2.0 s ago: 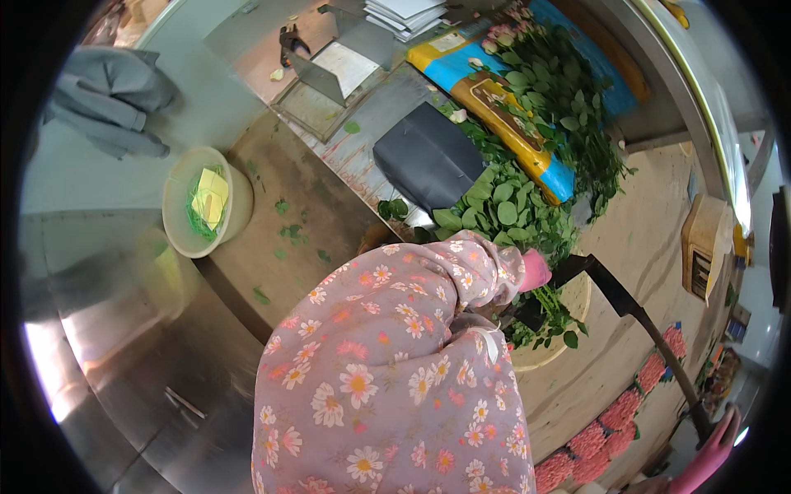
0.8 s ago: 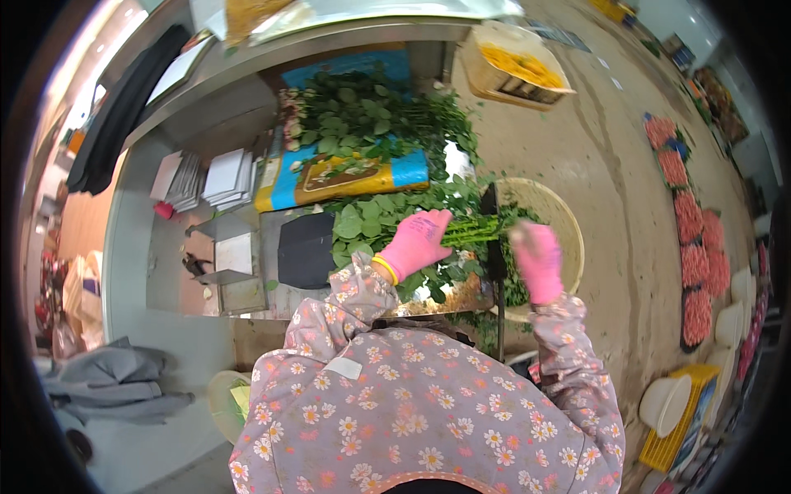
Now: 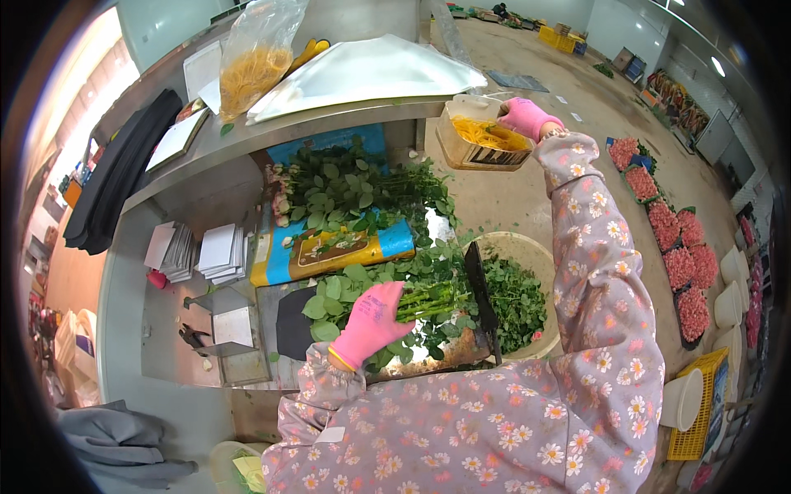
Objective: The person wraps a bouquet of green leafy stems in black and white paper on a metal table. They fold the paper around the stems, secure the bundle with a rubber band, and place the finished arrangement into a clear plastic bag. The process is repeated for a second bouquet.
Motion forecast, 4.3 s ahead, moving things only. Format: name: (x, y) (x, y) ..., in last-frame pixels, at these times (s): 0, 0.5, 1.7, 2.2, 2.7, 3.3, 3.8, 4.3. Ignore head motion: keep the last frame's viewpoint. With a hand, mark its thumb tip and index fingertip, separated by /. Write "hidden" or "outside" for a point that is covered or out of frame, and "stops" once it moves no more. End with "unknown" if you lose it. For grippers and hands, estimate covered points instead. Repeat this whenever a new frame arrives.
leafy rose bouquet wrapped in black paper: (365, 311) (348, 306) (369, 304) (374, 307) (378, 318) (473, 303) (465, 296) (533, 327)
yellow rubber band: hidden (502, 113) hidden (453, 339) (473, 307) hidden hidden hidden
left hand: (412, 324)/(404, 286) (400, 313)/(387, 276) (423, 320)/(423, 291) (429, 318)/(429, 294) (419, 328)/(423, 298) (484, 257)/(474, 230) (400, 367)/(413, 334) (351, 108)/(339, 101)
right hand: (499, 126)/(498, 122) (507, 100)/(501, 105) (426, 327)/(422, 325) (450, 342)/(458, 341) (476, 302)/(477, 300) (484, 354)/(479, 348) (468, 318)/(462, 313) (491, 312)/(484, 293)

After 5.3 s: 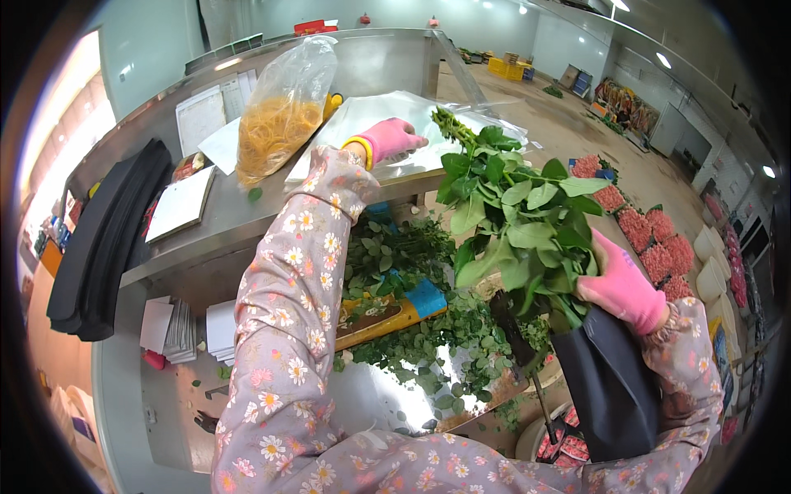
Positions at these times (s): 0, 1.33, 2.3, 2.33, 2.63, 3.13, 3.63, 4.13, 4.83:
leafy rose bouquet wrapped in black paper: (546, 274) (528, 300) (527, 310) (524, 312) (514, 285) (582, 373) (611, 465) outside hidden
clear plastic bouquet sleeve: (402, 130) (443, 131) (511, 115) (522, 131) (542, 300) (608, 379) (620, 474) outside hidden
left hand: (425, 144)/(413, 148) (424, 122)/(411, 121) (494, 158)/(493, 153) (502, 200)/(504, 196) (500, 460)/(516, 447) (548, 363)/(575, 333) (567, 470)/(591, 468) outside (518, 483)/(506, 474)
right hand: (574, 285)/(563, 229) (545, 308)/(540, 259) (548, 343)/(560, 293) (542, 342)/(557, 291) (485, 323)/(525, 290) (518, 423)/(528, 395) (551, 434)/(546, 414) (611, 481)/(605, 472) (501, 463)/(479, 464)

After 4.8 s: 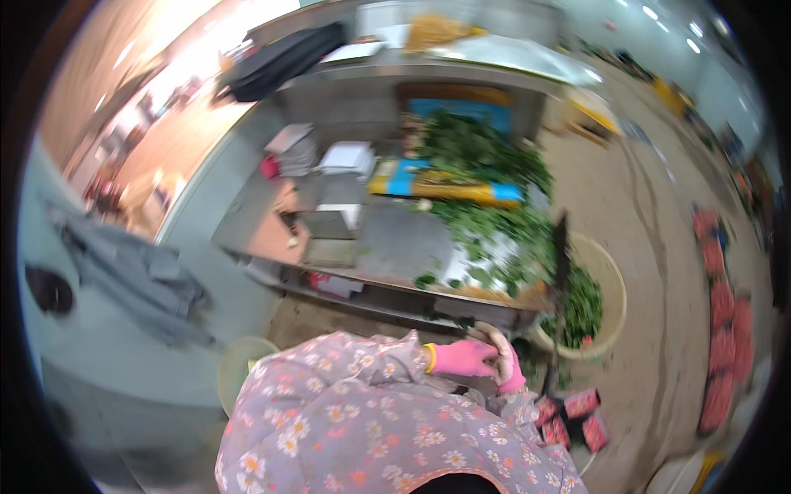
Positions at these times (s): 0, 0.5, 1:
black wrapping paper sheet: (279, 56) (279, 56) (262, 79)
left hand: (492, 375)/(488, 364) (316, 270)/(323, 269) (223, 186)/(219, 173)
right hand: (490, 336)/(473, 331) (256, 108)/(258, 84) (251, 98)/(240, 89)

